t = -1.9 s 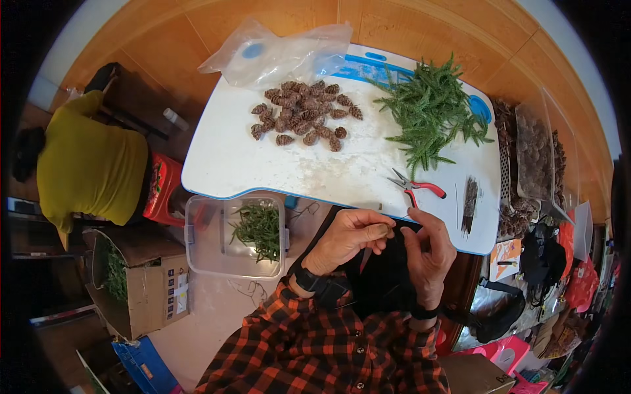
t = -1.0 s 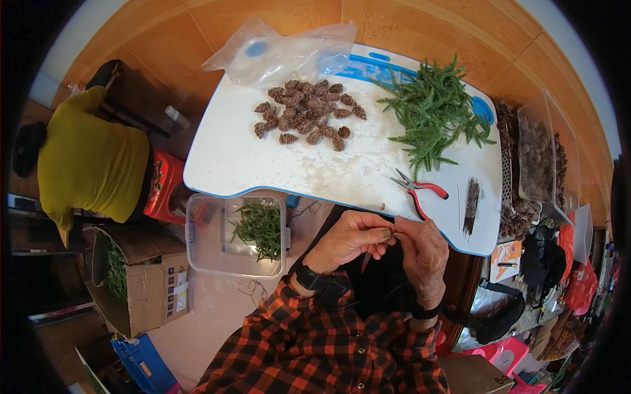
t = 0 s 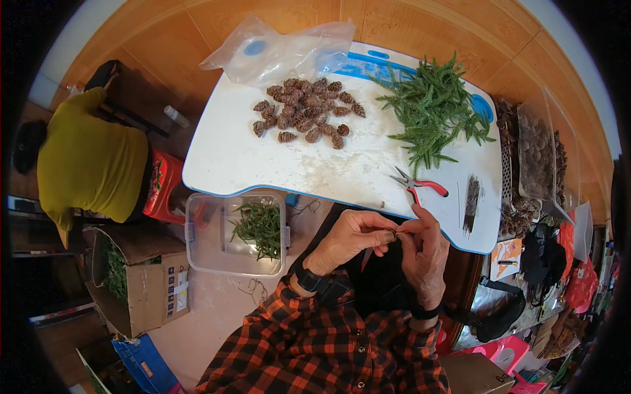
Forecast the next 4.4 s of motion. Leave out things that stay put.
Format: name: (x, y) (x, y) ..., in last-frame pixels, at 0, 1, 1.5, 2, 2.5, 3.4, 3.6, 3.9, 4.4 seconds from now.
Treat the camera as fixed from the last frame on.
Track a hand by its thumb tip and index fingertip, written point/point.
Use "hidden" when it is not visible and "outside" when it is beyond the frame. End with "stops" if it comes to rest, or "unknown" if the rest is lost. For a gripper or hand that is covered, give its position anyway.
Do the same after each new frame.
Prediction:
small brown pine cone with wire stem: (390, 237) (387, 228) (384, 223) hidden hidden (390, 210) (414, 188) (418, 172) (443, 198)
green artificial fir sprig: hidden hidden hidden hidden hidden hidden hidden (425, 150) (427, 177)
left hand: (389, 235)/(396, 228) (388, 225)/(392, 218) (382, 217)/(386, 216) (382, 220)/(386, 217) (385, 219)/(389, 217) (384, 210)/(388, 196) (383, 211)/(388, 200) (384, 212)/(391, 203) (388, 200)/(395, 191)
right hand: (405, 231)/(413, 209) (417, 222)/(420, 211) (390, 228)/(391, 220) (393, 227)/(393, 223) (397, 224)/(398, 218) (401, 198)/(399, 200) (426, 178)/(422, 178) (431, 160)/(428, 159) (457, 179)/(450, 177)

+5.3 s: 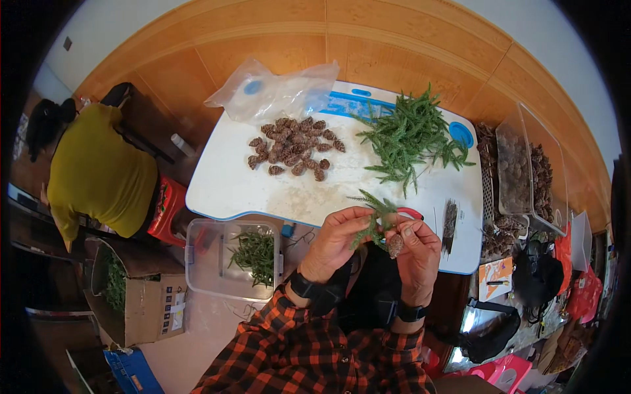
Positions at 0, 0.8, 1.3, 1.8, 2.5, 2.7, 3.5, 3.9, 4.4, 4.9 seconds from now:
small brown pine cone with wire stem: (395, 244) (398, 245) (404, 255) (386, 257) (387, 262) (392, 261) (399, 250) (400, 250) (396, 265) hidden
left hand: (364, 220)/(375, 212) (363, 225)/(375, 210) (369, 231)/(372, 216) (372, 235)/(373, 227) (369, 236)/(371, 231) (372, 236)/(375, 230) (369, 241)/(372, 233) (365, 238)/(369, 233) (372, 243)/(377, 238) (355, 226)/(355, 220)
right hand: (409, 227)/(402, 229) (409, 229)/(404, 232) (416, 237)/(410, 237) (394, 239)/(389, 240) (393, 243)/(388, 244) (397, 241)/(394, 243) (403, 235)/(401, 238) (407, 234)/(404, 237) (402, 245)/(399, 246) (396, 241)/(395, 241)

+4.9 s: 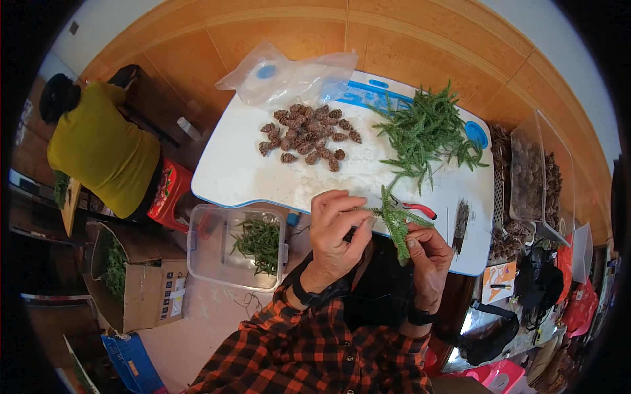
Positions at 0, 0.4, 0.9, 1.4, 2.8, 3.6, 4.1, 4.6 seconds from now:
small brown pine cone with wire stem: hidden hidden hidden hidden hidden (405, 260) (392, 263) (389, 263)
green artificial fir sprig: (394, 219) (388, 216) (382, 221) (381, 211) (367, 206) (380, 206) (387, 217) (386, 225)
left hand: (371, 220)/(371, 214) (355, 206)/(364, 210) (360, 215)/(366, 219) (360, 210)/(368, 203) (361, 214)/(366, 219) (370, 227)/(371, 219) (373, 237)/(378, 225) (372, 229)/(376, 231)
right hand: (410, 239)/(409, 238) (403, 238)/(402, 237) (399, 236)/(400, 234) (403, 235)/(401, 233) (374, 241)/(376, 240) (415, 243)/(412, 242) (398, 250)/(396, 248) (395, 251)/(392, 249)

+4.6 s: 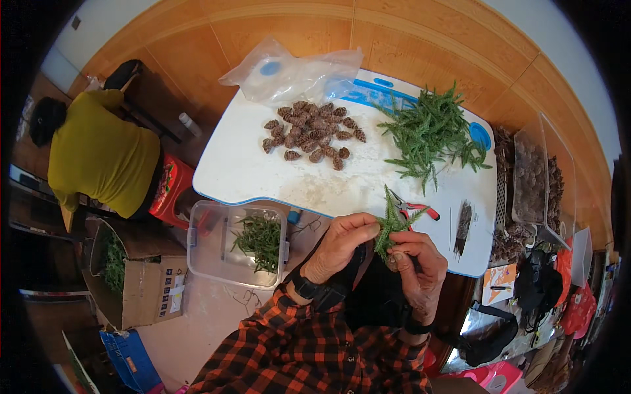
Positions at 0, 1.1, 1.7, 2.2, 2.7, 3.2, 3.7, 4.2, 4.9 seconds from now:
small brown pine cone with wire stem: (392, 263) (392, 262) (383, 264) (393, 265) (389, 267) (401, 263) (402, 260) (402, 256) (412, 255)
green artificial fir sprig: (390, 225) (383, 230) (369, 245) (387, 235) (373, 251) (386, 245) (388, 254) (385, 249) (385, 241)
left hand: (376, 229)/(380, 231) (381, 227)/(383, 230) (372, 224)/(373, 231) (376, 225)/(378, 237) (378, 220)/(374, 243) (379, 237)/(384, 235) (379, 246)/(387, 244) (376, 239)/(382, 239) (368, 233)/(377, 231)
right hand: (399, 251)/(396, 249) (397, 251)/(395, 247) (387, 255)/(384, 253) (398, 257)/(394, 255) (391, 260)/(389, 257) (405, 257)/(404, 256) (411, 248)/(408, 249) (412, 242)/(408, 242) (423, 240)/(420, 240)

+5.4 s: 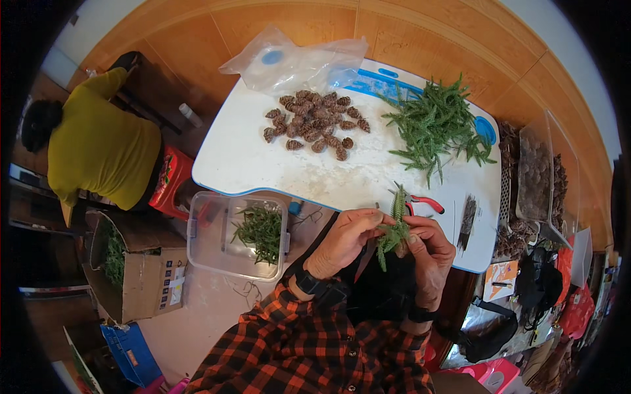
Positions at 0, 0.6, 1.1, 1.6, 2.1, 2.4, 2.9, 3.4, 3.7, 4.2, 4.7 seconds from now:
small brown pine cone with wire stem: (401, 247) (403, 243) (403, 246) (394, 260) (398, 251) (397, 250) (398, 246) (399, 245) (399, 242) (396, 236) (395, 236)
green artificial fir sprig: (394, 229) (398, 224) (394, 224) (387, 218) (394, 214) stops
right hand: (411, 235)/(408, 235) (414, 230)/(410, 230) (415, 233)/(412, 231) (404, 246)/(399, 244) (405, 238)/(402, 237) (406, 236)/(403, 234) (404, 233)/(404, 232) (406, 233)/(405, 233) (406, 232)/(405, 232) (402, 229)/(403, 222) (401, 229)/(401, 223)

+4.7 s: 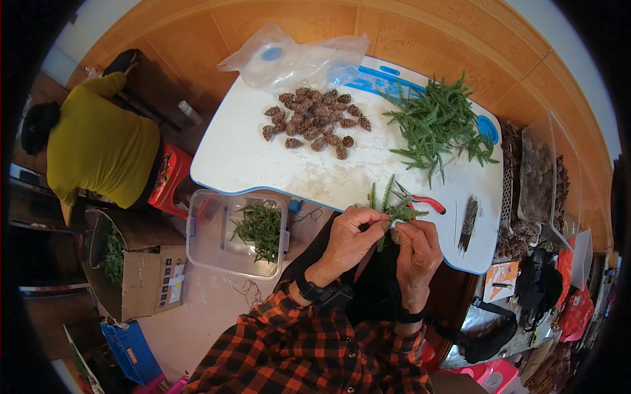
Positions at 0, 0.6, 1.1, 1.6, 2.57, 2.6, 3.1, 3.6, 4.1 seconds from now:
left hand: (384, 225)/(385, 218) (386, 225)/(388, 224) (386, 230)/(390, 223) (387, 233)/(392, 225) (381, 228)/(386, 218) (381, 227)/(386, 218) (385, 230)/(389, 220) (389, 236)/(390, 228) (384, 239)/(386, 229)

